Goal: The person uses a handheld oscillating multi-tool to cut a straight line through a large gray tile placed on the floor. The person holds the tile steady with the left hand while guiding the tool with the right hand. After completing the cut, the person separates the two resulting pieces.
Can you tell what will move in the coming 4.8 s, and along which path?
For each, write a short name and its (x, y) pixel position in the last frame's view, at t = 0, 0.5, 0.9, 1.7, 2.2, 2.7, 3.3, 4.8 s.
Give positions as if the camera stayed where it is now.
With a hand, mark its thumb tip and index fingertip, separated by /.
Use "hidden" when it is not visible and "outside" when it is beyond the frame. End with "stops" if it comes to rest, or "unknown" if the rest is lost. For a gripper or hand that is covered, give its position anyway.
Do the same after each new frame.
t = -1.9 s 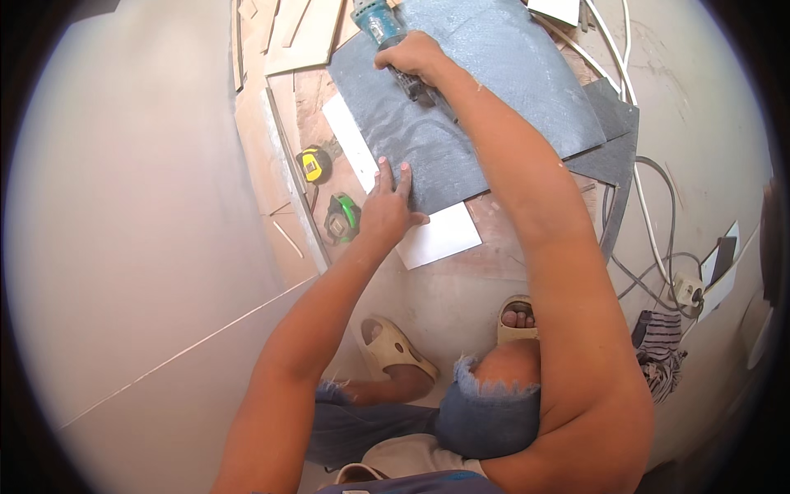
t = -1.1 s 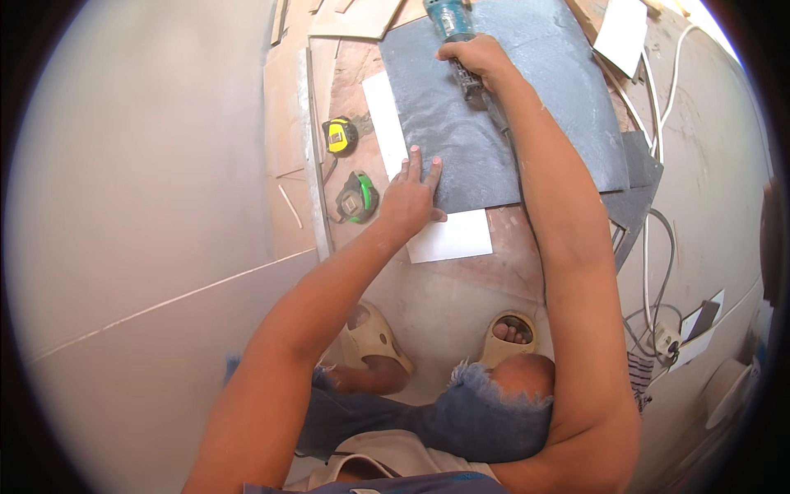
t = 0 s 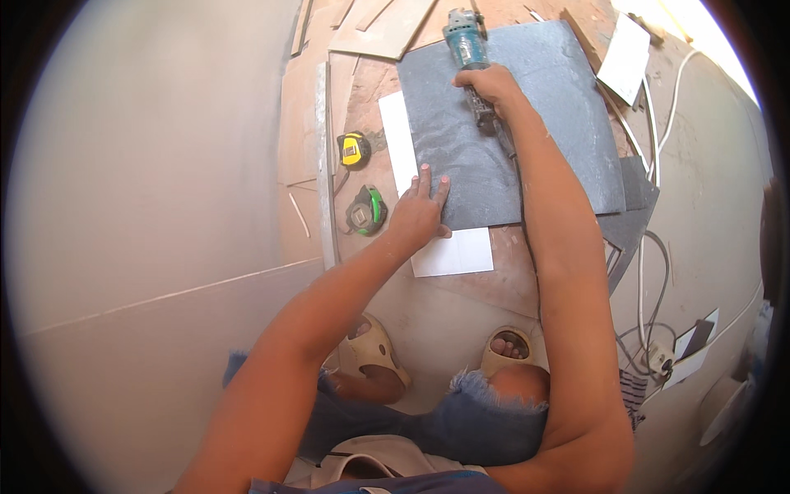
teal corded angle grinder: (472, 62) (472, 62) (468, 60) (475, 67) (475, 71) (478, 78) (478, 83) (475, 92)
right hand: (456, 83)/(465, 84) (457, 81)/(468, 84) (452, 81)/(464, 85) (461, 89)/(473, 90) (461, 93)/(472, 92) (462, 99)/(472, 99) (464, 105)/(474, 103) (459, 119)/(475, 116)

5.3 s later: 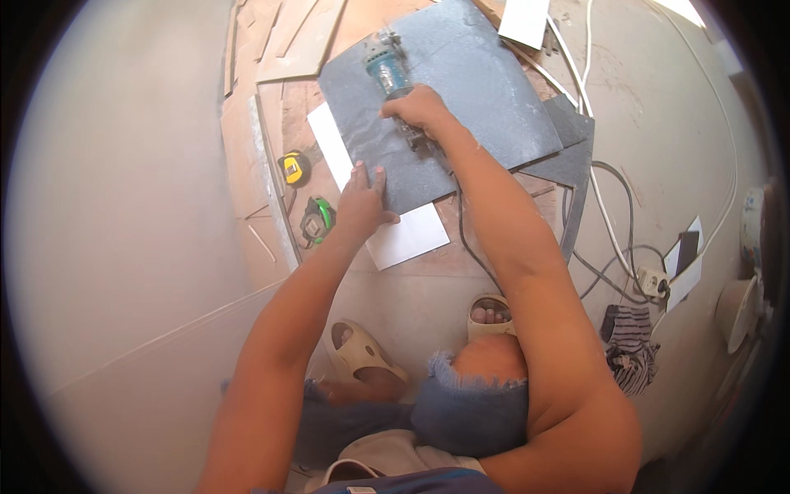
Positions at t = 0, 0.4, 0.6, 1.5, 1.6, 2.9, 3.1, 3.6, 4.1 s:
teal corded angle grinder: (395, 84) (401, 86) (402, 87) (405, 95) (406, 96) (412, 109) (412, 110) (416, 117) (419, 123)
right hand: (384, 113)/(400, 107) (392, 115)/(403, 107) (395, 116)/(403, 111) (399, 125)/(408, 119) (399, 126)/(408, 120) (405, 139)/(417, 133) (405, 140)/(417, 136) (408, 148)/(420, 142) (409, 157)/(422, 144)

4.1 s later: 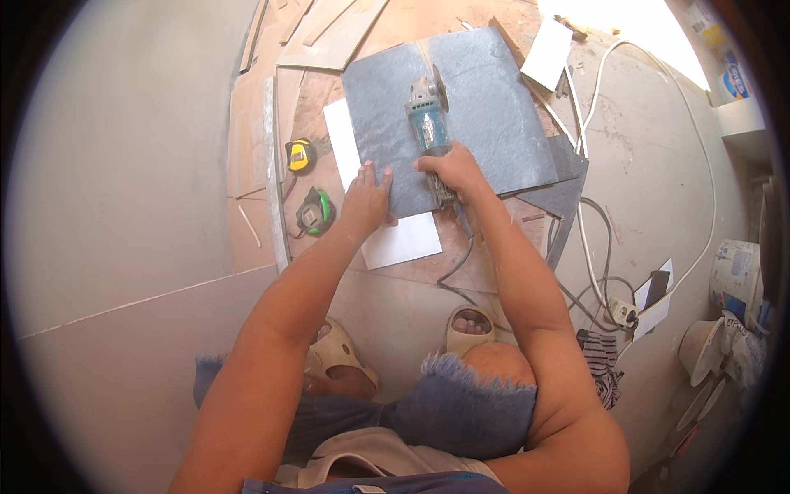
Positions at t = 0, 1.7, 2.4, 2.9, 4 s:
teal corded angle grinder: (431, 136) (437, 164) (441, 170) (440, 174) (444, 189)
right hand: (417, 165)/(429, 156) (426, 195)/(444, 180) (429, 200)/(447, 187) (429, 206)/(449, 190) (432, 223)/(462, 201)

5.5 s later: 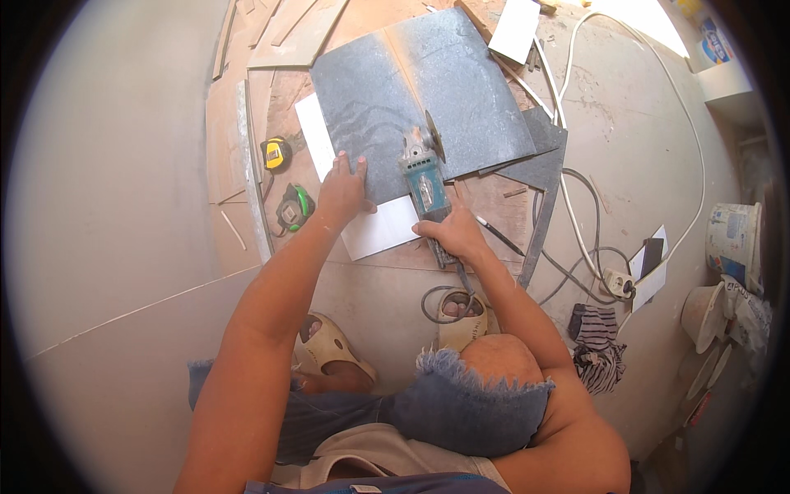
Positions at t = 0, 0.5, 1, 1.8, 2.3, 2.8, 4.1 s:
teal corded angle grinder: (428, 195) (432, 203) (434, 210) (436, 219) (437, 222) (439, 227) (425, 176)
right hand: (417, 229)/(432, 199) (420, 236)/(438, 216) (424, 244)/(441, 216) (427, 252)/(447, 224) (428, 255)/(447, 227) (430, 259)/(455, 225) (419, 210)/(438, 187)

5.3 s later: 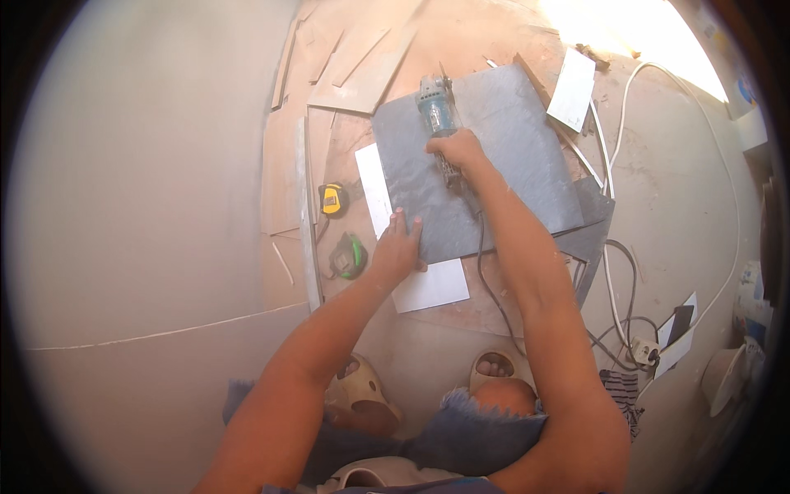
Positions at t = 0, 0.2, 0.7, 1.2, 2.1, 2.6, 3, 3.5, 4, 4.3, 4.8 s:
teal corded angle grinder: (438, 123) (436, 115) (436, 107) (437, 113) (438, 130) (447, 142) (450, 145) (457, 155) (460, 166) (458, 168) (460, 178)
right hand: (429, 148)/(439, 147) (427, 139)/(437, 138) (425, 131)/(436, 132) (428, 138)/(437, 138) (427, 157)/(441, 153) (436, 170)/(448, 167) (440, 171)/(449, 170) (446, 182)/(455, 180) (449, 194)/(456, 191) (449, 196)/(457, 195) (449, 207)/(458, 202)

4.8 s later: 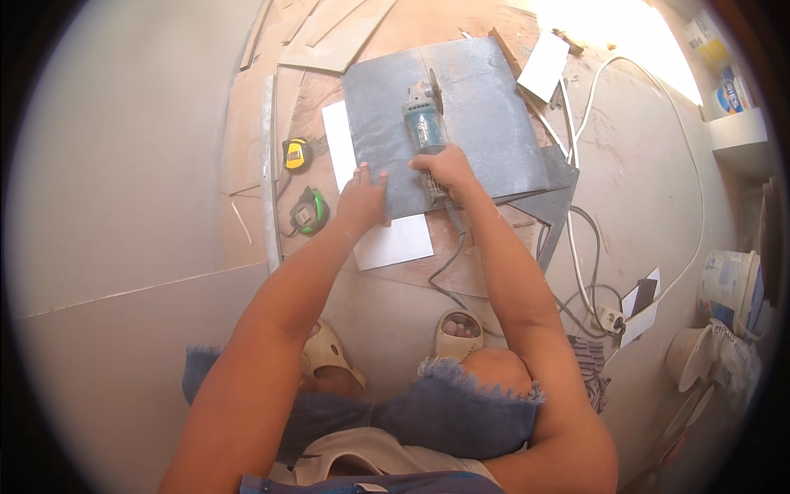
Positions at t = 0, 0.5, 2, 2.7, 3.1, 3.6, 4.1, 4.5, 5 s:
teal corded angle grinder: (426, 137) (426, 140) (431, 157) (435, 175) (438, 185) (441, 201) (444, 213) (446, 222) (447, 229)
right hand: (414, 164)/(423, 161) (415, 167)/(424, 162) (419, 187)/(431, 178) (423, 203)/(435, 194) (425, 215)/(440, 200) (429, 233)/(449, 213) (431, 244)/(449, 221) (433, 252)/(454, 229) (435, 259)/(458, 234)

